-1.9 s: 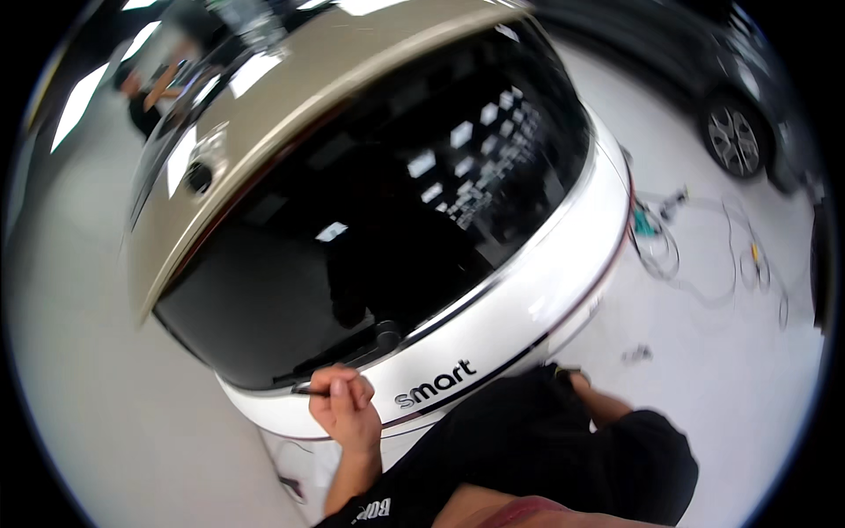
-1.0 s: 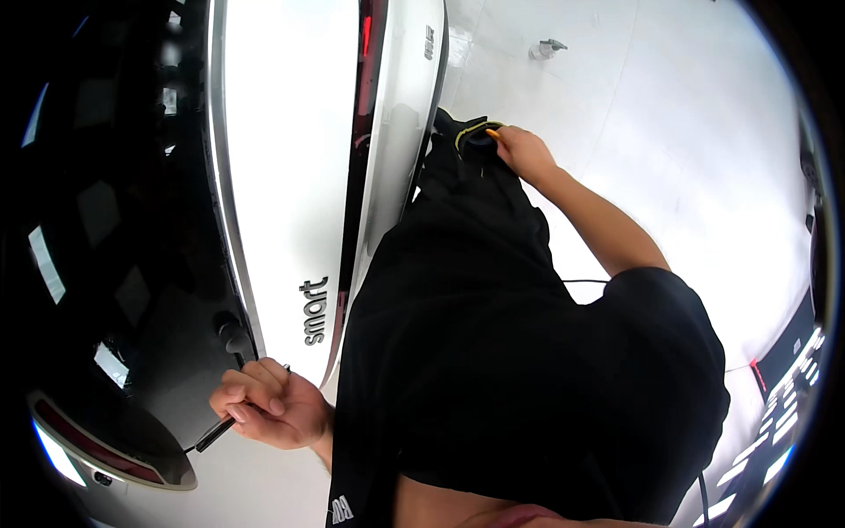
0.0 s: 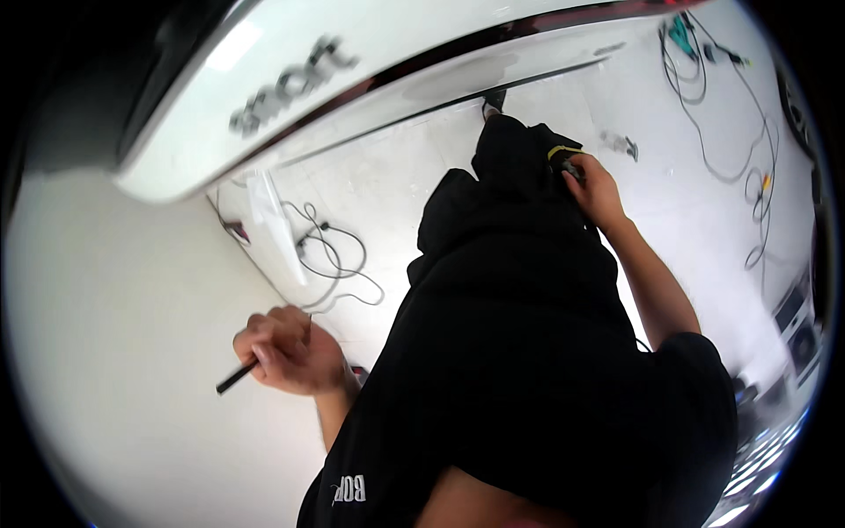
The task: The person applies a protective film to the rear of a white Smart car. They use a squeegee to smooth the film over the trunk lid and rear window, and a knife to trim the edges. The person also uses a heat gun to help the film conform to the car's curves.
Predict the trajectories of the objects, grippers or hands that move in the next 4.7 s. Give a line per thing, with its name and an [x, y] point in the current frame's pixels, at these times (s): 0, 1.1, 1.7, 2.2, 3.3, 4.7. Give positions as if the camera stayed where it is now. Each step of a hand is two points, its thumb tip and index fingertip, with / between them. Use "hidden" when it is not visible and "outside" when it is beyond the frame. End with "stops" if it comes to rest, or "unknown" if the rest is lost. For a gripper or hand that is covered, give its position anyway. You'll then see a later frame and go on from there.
slim utility knife: [253, 363] [431, 320] [653, 143] [680, 49] [750, 61] hidden
left hand: [253, 342]/[253, 330] [437, 314]/[446, 324] [661, 150]/[640, 152] [688, 57]/[672, 59] [757, 68]/[756, 79] unknown
right hand: [566, 174]/[569, 161] [634, 258]/[637, 248] [655, 258]/[651, 256] [696, 208]/[692, 205] [779, 134]/[775, 134] unknown

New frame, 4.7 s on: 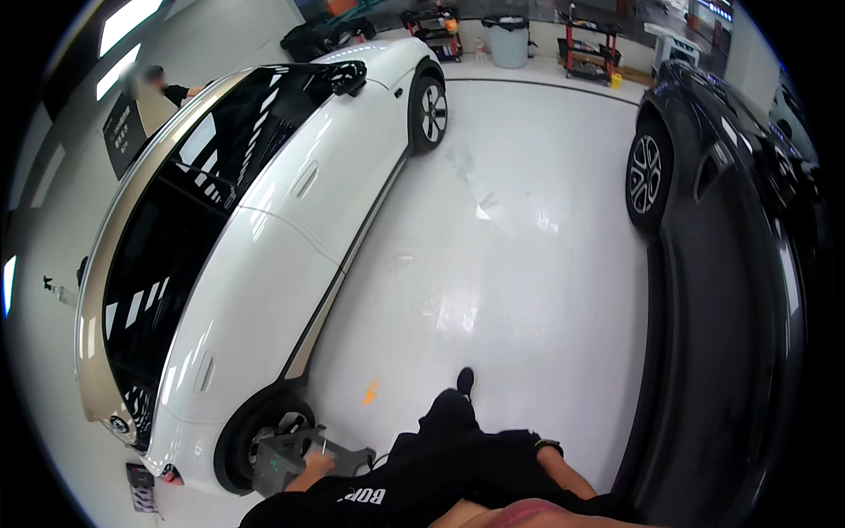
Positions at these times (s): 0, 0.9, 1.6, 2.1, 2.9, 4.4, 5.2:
slim utility knife: [323, 450] [446, 232] [410, 236] [348, 203] [145, 118] [147, 124] [142, 114]
green squeegee: hidden hidden hidden hidden [175, 103] [169, 116] [186, 43]
left hand: [333, 455]/[330, 460] [447, 230]/[442, 242] [416, 233]/[419, 243] [345, 200]/[358, 200] [148, 118]/[145, 124] [149, 124]/[149, 130] [148, 115]/[143, 122]
right hand: [532, 448]/[532, 444] [572, 243]/[570, 250] [467, 158]/[471, 162] [405, 115]/[407, 119] [179, 93]/[175, 93] [168, 114]/[167, 114] [184, 36]/[183, 38]

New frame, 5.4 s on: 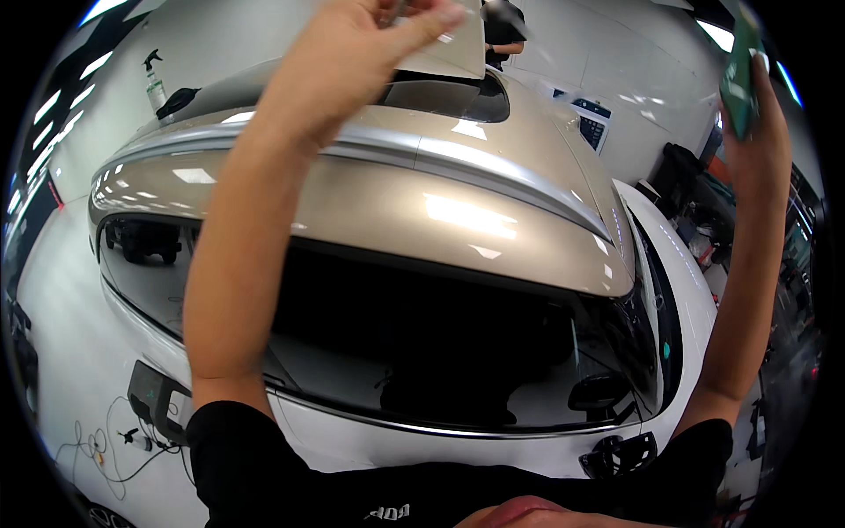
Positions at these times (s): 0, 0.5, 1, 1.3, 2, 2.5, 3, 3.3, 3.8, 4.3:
slim utility knife: [393, 13] [434, 501] outside outside outside outside [65, 439] [62, 415] hidden hidden
green squeegee: [741, 73] outside [332, 523] outside [164, 495] [104, 484] [71, 432] [67, 416] [104, 391] hidden
left hand: [451, 25]/[443, 34] [441, 506]/[455, 509] outside outside outside outside [62, 432]/[67, 431] [60, 416]/[65, 416] [95, 468]/[97, 472] [69, 347]/[71, 348]
right hand: [735, 71]/[732, 57] outside [322, 525]/[323, 521] outside [144, 482]/[150, 485] [96, 486]/[98, 490] [63, 426]/[66, 429] [61, 407]/[64, 410] [97, 396]/[102, 396] [99, 371]/[102, 373]

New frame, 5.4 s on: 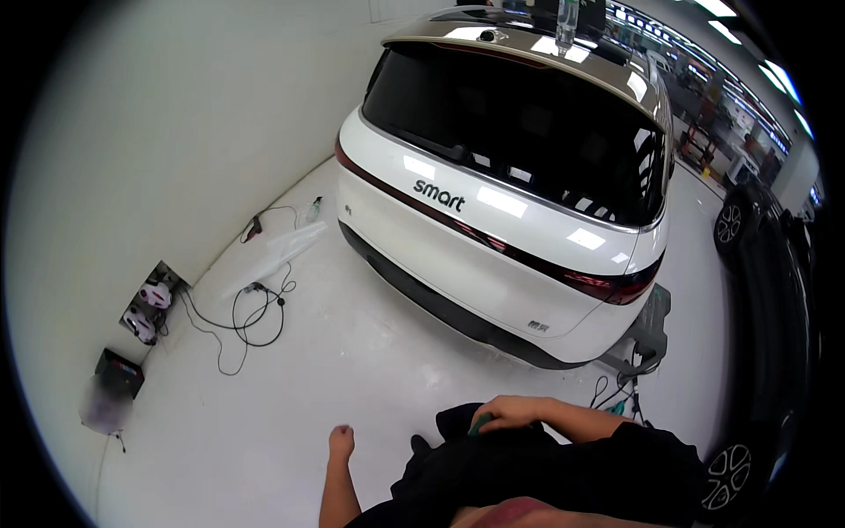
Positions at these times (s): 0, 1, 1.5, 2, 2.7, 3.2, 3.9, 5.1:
green squeegee: [481, 422] [542, 41] [516, 48] [536, 58] [511, 49] [514, 45] hidden hidden
left hand: [351, 415]/[350, 415] [466, 8]/[467, 1] [474, 22]/[477, 15] [479, 22]/[482, 17] [469, 21]/[474, 17] [466, 21]/[470, 17] [464, 20]/[469, 18] [473, 22]/[477, 23]
right hand: [491, 418]/[483, 414] [541, 43]/[544, 40] [522, 50]/[525, 49] [529, 51]/[537, 50] [516, 61]/[524, 63] [514, 51]/[521, 52] [503, 84]/[507, 89] [501, 77]/[504, 79]

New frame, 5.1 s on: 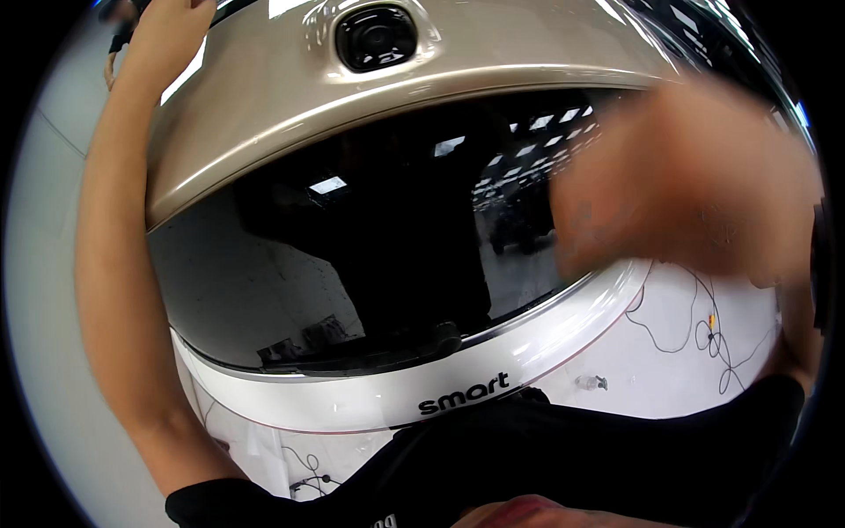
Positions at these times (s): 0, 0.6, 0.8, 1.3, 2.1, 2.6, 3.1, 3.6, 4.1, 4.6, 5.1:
green squeegee: hidden [600, 312] [640, 48] [622, 167] outside [614, 279] [584, 31] [599, 45] [606, 45] [630, 57] [630, 128]
left hand: outside outside outside outside [213, 1]/outside outside outside outside outside outside outside
right hand: [598, 177]/[589, 167] [600, 221]/[601, 196] [599, 30]/[613, 33] [603, 218]/[610, 191] outside [620, 258]/[600, 216] [566, 36]/[591, 19] [551, 24]/outside [513, 14]/outside [550, 23]/[572, 4] [603, 145]/[600, 99]

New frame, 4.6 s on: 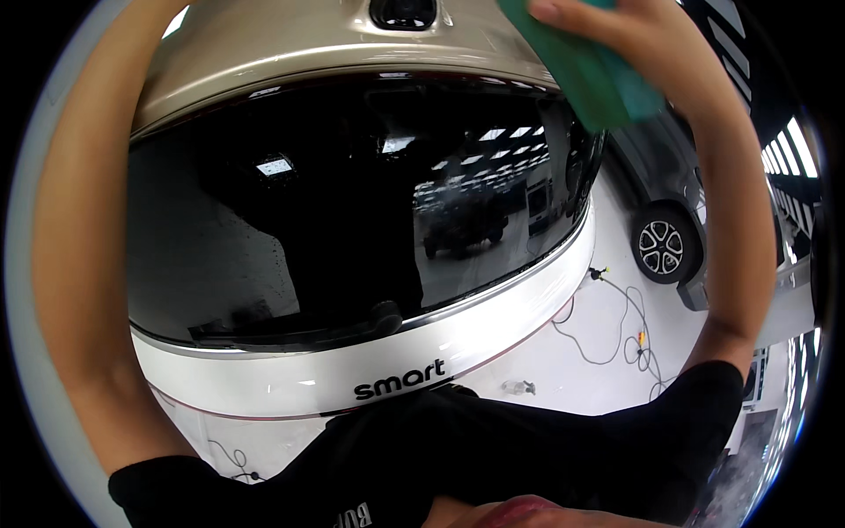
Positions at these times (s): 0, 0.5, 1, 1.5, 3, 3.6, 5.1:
green squeegee: [586, 63] [577, 118] [550, 155] [555, 137] [565, 81] [577, 90] [506, 218]
right hand: [527, 26]/[546, 17] [553, 128]/[554, 95] [529, 159]/[536, 127] [535, 144]/[551, 122] [534, 144]/[527, 110] [541, 108]/[539, 62] [505, 200]/[503, 172]

